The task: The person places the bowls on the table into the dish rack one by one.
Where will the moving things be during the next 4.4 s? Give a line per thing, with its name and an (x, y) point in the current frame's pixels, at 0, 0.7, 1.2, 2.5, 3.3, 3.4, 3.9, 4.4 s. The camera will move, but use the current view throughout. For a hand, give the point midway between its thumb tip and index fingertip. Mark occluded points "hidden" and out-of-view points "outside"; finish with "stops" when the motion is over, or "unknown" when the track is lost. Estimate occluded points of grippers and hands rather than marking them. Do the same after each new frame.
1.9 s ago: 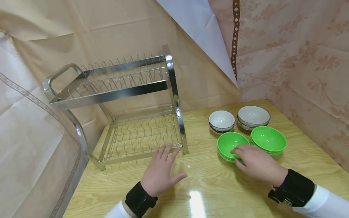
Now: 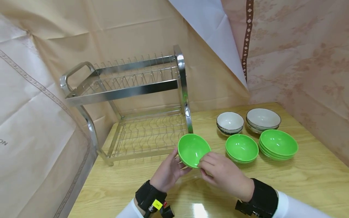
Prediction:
small green plastic bowl: (194, 150) (177, 149) (165, 129) (173, 114) stops
left hand: (183, 146) (168, 147) (160, 128) (172, 113) (171, 113) (171, 116) (185, 148) (192, 161)
right hand: (202, 170) (183, 165) (174, 164) (175, 167) (178, 170) (181, 169) (219, 153) (237, 160)

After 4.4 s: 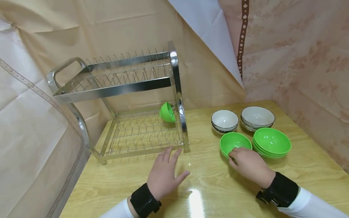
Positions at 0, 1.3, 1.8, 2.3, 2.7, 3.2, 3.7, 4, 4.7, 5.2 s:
small green plastic bowl: (236, 144) (198, 158) (191, 156) (160, 134) (148, 120) (150, 117) (153, 115) stops
left hand: (185, 160) (186, 152) (179, 152) (151, 136) (144, 120) (150, 115) (153, 113) (152, 114) (159, 117) (183, 151)
right hand: (230, 159) (200, 178) (194, 176) (179, 164) (166, 169) (167, 170) (167, 172) (167, 172) (176, 172) (206, 160)

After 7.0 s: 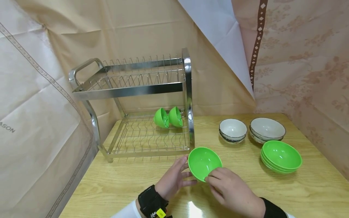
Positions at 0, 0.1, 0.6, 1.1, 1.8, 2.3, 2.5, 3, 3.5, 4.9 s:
small green plastic bowl: (205, 164) (203, 166) (195, 165) (152, 132) (142, 121) (147, 117) stops
left hand: (190, 157) (191, 159) (183, 159) (145, 132) (141, 118) (148, 115) (150, 115) (146, 116) (144, 116) (193, 162)
right hand: (208, 185) (207, 187) (201, 183) (184, 170) (169, 172) stops

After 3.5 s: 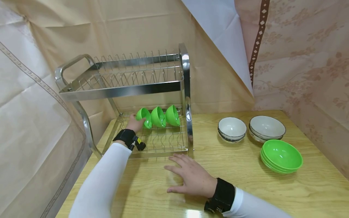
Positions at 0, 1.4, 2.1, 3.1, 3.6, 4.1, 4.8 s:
small patterned white ceramic bowl: (232, 128) (232, 128) (233, 128) (234, 124) (205, 155) (193, 166) (160, 158)
left hand: (140, 115) (192, 164) (185, 169) (187, 162) (186, 154) (181, 158) (151, 155)
right hand: (166, 178) (216, 157) (226, 137) (229, 132) (203, 170) (194, 186) (180, 172)

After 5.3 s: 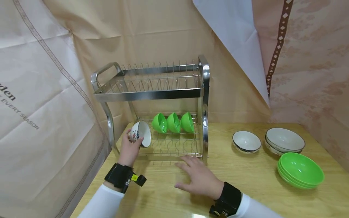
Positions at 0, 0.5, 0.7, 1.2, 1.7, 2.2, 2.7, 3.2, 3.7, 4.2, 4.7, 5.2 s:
small patterned white ceramic bowl: (141, 134) (141, 121) (144, 121) (148, 120) stops
left hand: (137, 133) (142, 120) (145, 119) (150, 118) (146, 118) (145, 118) (146, 117) (191, 157) (211, 163) (210, 165) (209, 164) (206, 161)
right hand: (176, 174) (175, 175) (176, 174) (177, 173) (176, 174) (176, 175) (182, 178) (223, 165) (241, 151) stops

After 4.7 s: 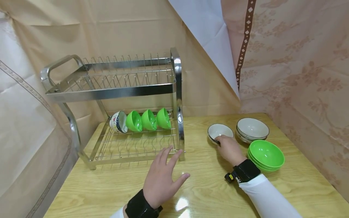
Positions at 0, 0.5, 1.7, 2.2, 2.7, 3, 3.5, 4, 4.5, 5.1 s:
small white dark-rimmed bowl: (220, 134) (218, 137) (186, 156) (162, 151) (109, 133) (104, 127) (105, 120) (108, 118) (111, 119) (112, 118)
left hand: (186, 161) (183, 158) (174, 150) (149, 149) (104, 131) (103, 124) (107, 118) (111, 115) stops
right hand: (216, 142) (216, 142) (187, 175) (179, 169) (161, 167) (150, 168) stops

